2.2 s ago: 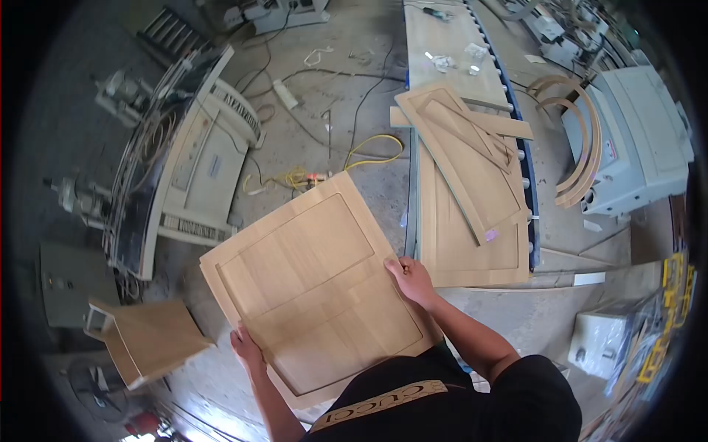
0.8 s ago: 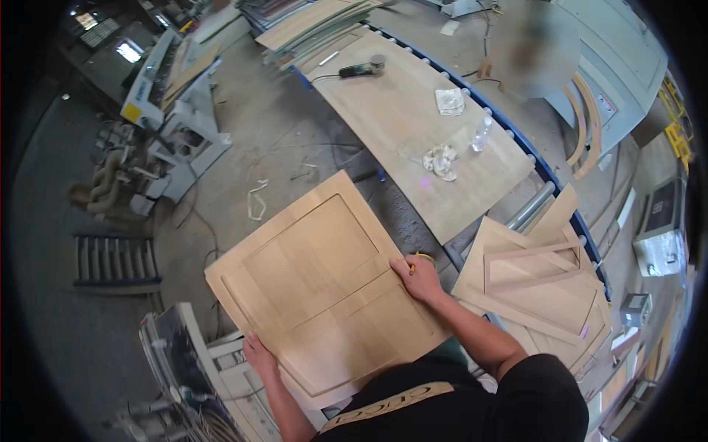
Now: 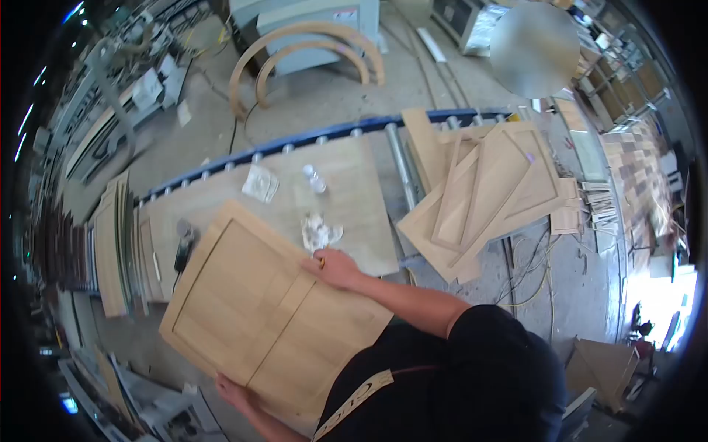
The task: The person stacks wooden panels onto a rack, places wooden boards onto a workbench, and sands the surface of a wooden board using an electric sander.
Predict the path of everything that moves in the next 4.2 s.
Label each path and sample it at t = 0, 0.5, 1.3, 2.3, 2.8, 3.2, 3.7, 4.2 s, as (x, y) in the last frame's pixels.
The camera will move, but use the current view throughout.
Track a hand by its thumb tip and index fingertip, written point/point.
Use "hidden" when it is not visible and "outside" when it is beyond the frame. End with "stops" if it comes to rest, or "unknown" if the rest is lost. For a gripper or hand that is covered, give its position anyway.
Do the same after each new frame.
large wooden cabinet door stack: (277, 315) (288, 257) (470, 231) (491, 187) stops
left hand: (215, 372)/(223, 368) (200, 268)/(207, 274) (423, 180)/(411, 189) (442, 211)/(433, 197) (565, 241)/(562, 234) unknown
right hand: (302, 264)/(322, 269) (359, 246)/(369, 259) (521, 254)/(515, 268) (528, 269)/(524, 275) (414, 421)/(415, 422) (524, 381)/(520, 382) (549, 392)/(546, 393) (581, 373)/(579, 373)

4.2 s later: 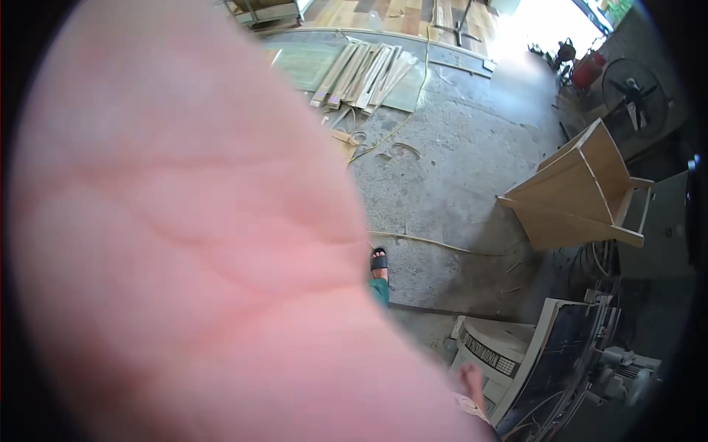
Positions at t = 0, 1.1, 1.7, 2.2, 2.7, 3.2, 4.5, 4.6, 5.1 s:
right hand: (464, 365)/(464, 365) (543, 206)/(543, 213) (555, 312)/(553, 320) (553, 221)/(551, 228) (522, 120)/(520, 122) (480, 107)/(481, 113) (318, 18)/(331, 18) (302, 11)/(313, 12) outside

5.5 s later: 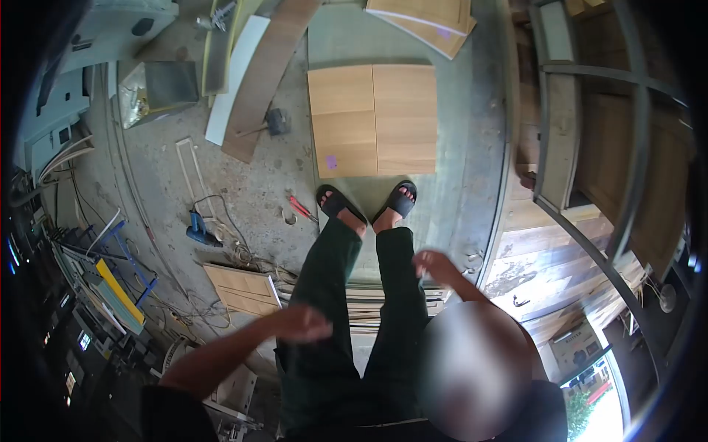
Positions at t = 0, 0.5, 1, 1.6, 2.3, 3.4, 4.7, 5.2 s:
pair of white-edged wooden panels: (373, 120) (374, 124) (372, 117) (393, 113) (483, 99) (454, 102) hidden hidden
left hand: (330, 333)/(318, 338) (331, 144)/(317, 141) (340, 132)/(333, 132) (367, 155)/(368, 149) (305, 40)/(292, 40) (434, 6)/outside unknown
right hand: (417, 260)/(411, 261) (417, 135)/(436, 134) (402, 140)/(410, 140) (400, 134)/(415, 126) (472, 133)/(485, 141) (429, 133)/(442, 139) outside unknown

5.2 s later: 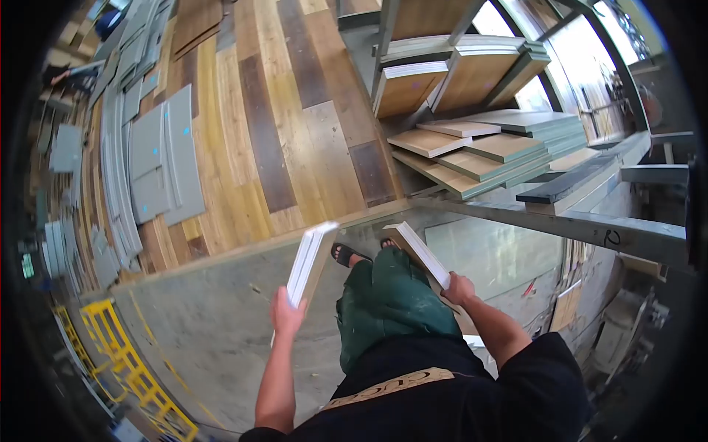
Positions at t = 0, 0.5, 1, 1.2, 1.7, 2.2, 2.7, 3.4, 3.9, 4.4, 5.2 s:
pair of white-edged wooden panels: (426, 269) (420, 284) (398, 293) (396, 293) (391, 264) (376, 181) (366, 165) (372, 116) (485, 31) (509, 74) hidden
pair of small white-edged cabinet doors: (305, 271) (377, 87) (420, 92) (423, 105) (413, 93) (413, 93) (413, 93) (413, 93) (413, 93) (413, 93) hidden
left hand: (304, 303)/(287, 294) (361, 132)/(343, 118) (408, 115)/(397, 100) (404, 118)/(399, 110) (395, 116)/(380, 109) (374, 138)/(367, 168) (381, 126)/(372, 143) (370, 104)/(351, 90) (481, 33)/(470, 23) (502, 73)/(503, 61) unknown
right hand: (442, 292)/(450, 280) (418, 310)/(429, 308) (387, 323)/(390, 325) (378, 322)/(384, 323) (379, 292)/(392, 297) (374, 229)/(388, 222) (348, 224)/(364, 213) (348, 186)/(377, 164) (374, 261)/(381, 263) (304, 235)/(304, 237) unknown

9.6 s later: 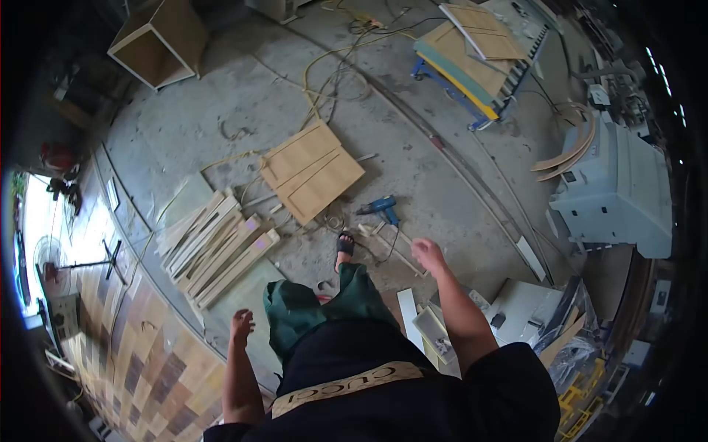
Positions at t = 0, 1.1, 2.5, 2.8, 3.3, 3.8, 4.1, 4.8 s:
left hand: (249, 311)/(248, 309) (279, 260)/(286, 270) (374, 219)/(380, 231) (361, 212)/(366, 227) (286, 205)/(287, 213) (277, 178)/(271, 183) (279, 187)/(269, 191) (279, 189)/(279, 196)
right hand: (412, 249)/(410, 246) (349, 200)/(370, 200) (411, 143)/(421, 133) (401, 148)/(410, 142) (354, 145)/(357, 146) (331, 144)/(339, 137) (331, 145)/(337, 138) (332, 142)/(344, 140)

